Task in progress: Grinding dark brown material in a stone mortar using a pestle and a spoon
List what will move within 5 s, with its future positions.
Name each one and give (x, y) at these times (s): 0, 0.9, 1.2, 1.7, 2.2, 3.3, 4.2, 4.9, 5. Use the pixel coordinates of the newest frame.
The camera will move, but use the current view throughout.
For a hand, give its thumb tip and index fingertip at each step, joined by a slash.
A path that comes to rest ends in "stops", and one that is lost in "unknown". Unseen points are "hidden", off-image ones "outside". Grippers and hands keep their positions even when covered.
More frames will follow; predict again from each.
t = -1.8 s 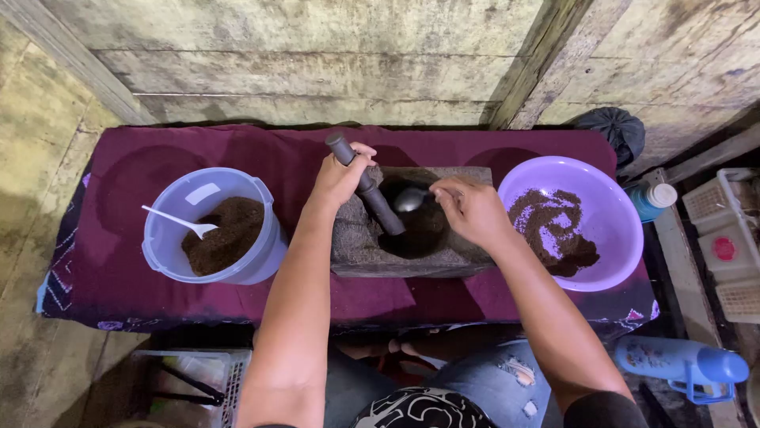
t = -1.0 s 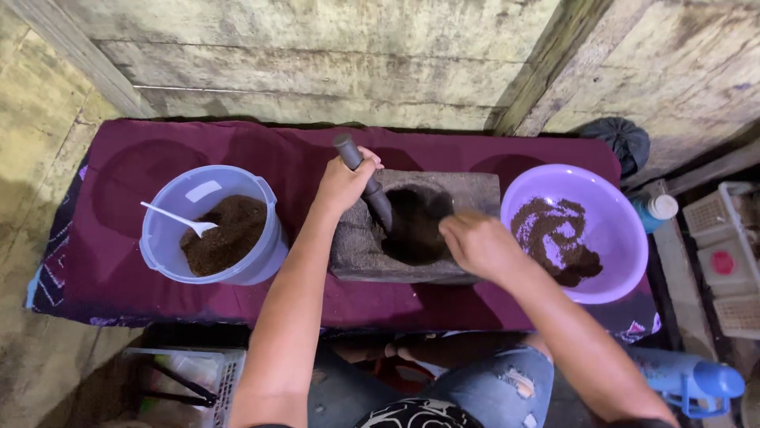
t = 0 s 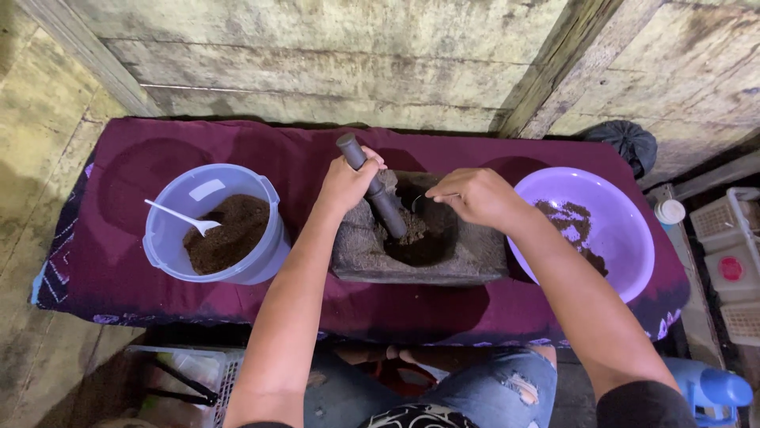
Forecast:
metal spoon: (425, 200) (431, 217) (429, 211) (426, 235) (428, 215) (431, 239) (415, 211) (403, 239) (415, 238)
right hand: (434, 196)/(431, 199) (448, 220)/(440, 219) (436, 210)/(432, 214) (441, 235)/(437, 234) (435, 217)/(435, 219) (451, 240)/(446, 241) (425, 195)/(426, 205) (417, 249)/(412, 246) (435, 243)/(428, 244)

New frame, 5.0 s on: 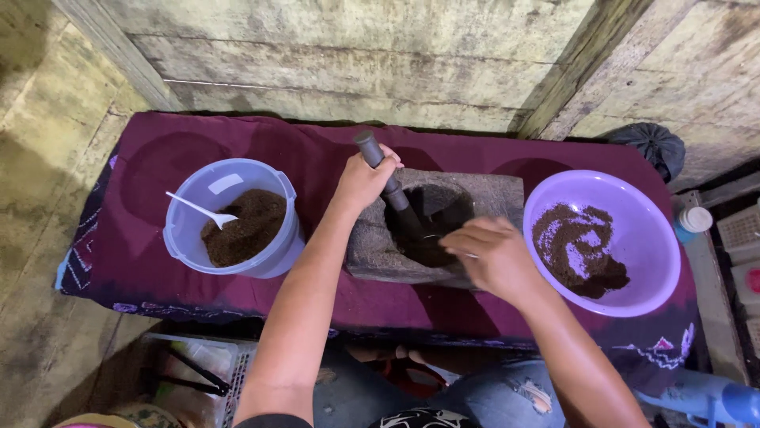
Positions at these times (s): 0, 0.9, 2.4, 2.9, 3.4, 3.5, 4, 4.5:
metal spoon: (430, 239) (449, 238) (452, 224) (431, 243) (449, 218) (451, 218) (444, 229) (458, 221)
left hand: (399, 160)/(402, 162) (397, 158)/(400, 161) (402, 144)/(401, 166) stops
right hand: (450, 245)/(443, 246) (474, 240)/(468, 239) (467, 226)/(467, 227) (451, 249)/(446, 249) (460, 222)/(455, 220) (463, 219)/(459, 214) (459, 237)/(455, 237) (469, 227)/(469, 229)

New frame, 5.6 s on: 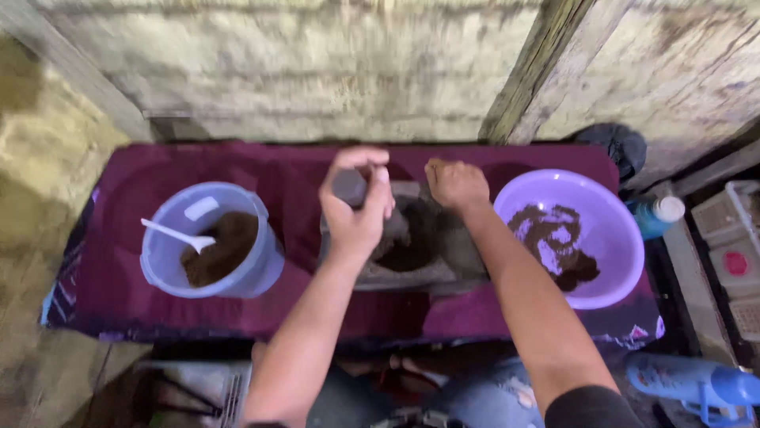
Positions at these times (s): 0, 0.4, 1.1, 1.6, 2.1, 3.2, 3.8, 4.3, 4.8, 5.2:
dark grey pestle: (370, 208) (364, 247) (343, 253) (342, 257) (345, 255) (333, 249) (356, 254) (351, 251) (356, 249) (348, 251)
left hand: (383, 167)/(388, 160) (375, 225)/(384, 223) (348, 231)/(339, 214) (350, 238)/(338, 230) (355, 239)/(338, 234) (340, 223)/(326, 243) (360, 231)/(354, 248) (347, 229)/(336, 244) (368, 224)/(362, 233) (373, 241)/(357, 253)

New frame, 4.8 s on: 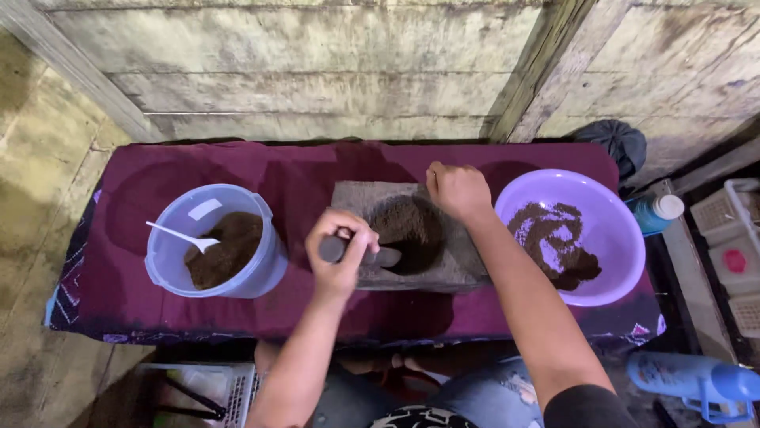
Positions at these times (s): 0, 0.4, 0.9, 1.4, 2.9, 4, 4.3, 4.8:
left hand: (370, 227)/(364, 236) (375, 244)/(359, 256) (373, 259)/(368, 255) (372, 241)/(354, 245) (358, 219)/(354, 236) (369, 224)/(345, 207) (348, 224)/(343, 232) (360, 216)/(353, 215)

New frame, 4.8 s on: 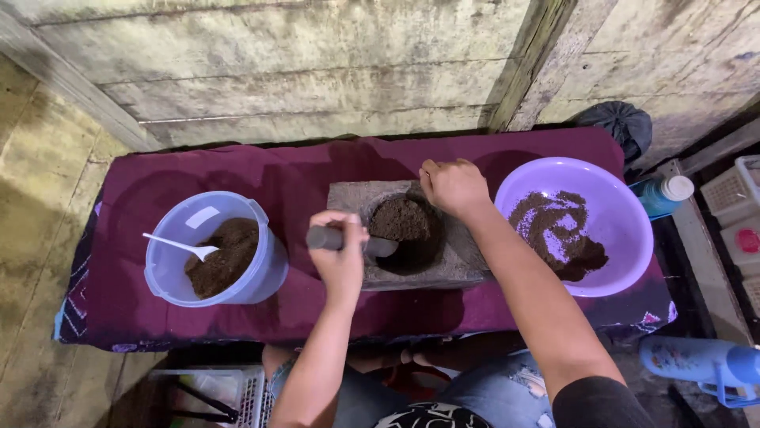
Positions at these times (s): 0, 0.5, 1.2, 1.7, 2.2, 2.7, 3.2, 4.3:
metal spoon: hidden hidden hidden (427, 169) (415, 202) (399, 199) (407, 206) (389, 217)
left hand: (354, 218)/(347, 218) (333, 230)/(326, 233) (356, 228)/(351, 218) (351, 233)/(355, 231) (351, 238)/(359, 239) stops
right hand: (424, 173)/(430, 175) (427, 177)/(433, 179) (426, 174)/(431, 176) (435, 161)/(434, 161) (435, 205)/(427, 199) (415, 213)/(406, 208) (431, 218)/(421, 214) (406, 223)/(397, 220)

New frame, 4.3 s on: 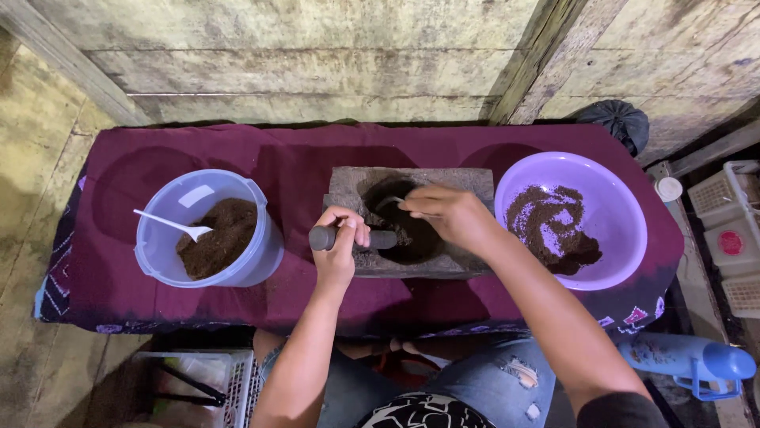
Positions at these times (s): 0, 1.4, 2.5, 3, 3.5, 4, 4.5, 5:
metal spoon: (393, 202) (401, 209) (409, 188) (400, 186) (416, 200) (382, 206) (420, 214) (426, 230)
right hand: (411, 209)/(401, 205) (418, 208)/(413, 207) (432, 200)/(422, 197) (418, 197)/(412, 195) (434, 210)/(435, 211) (400, 207)/(394, 207) (444, 219)/(437, 217) (447, 231)/(441, 232)

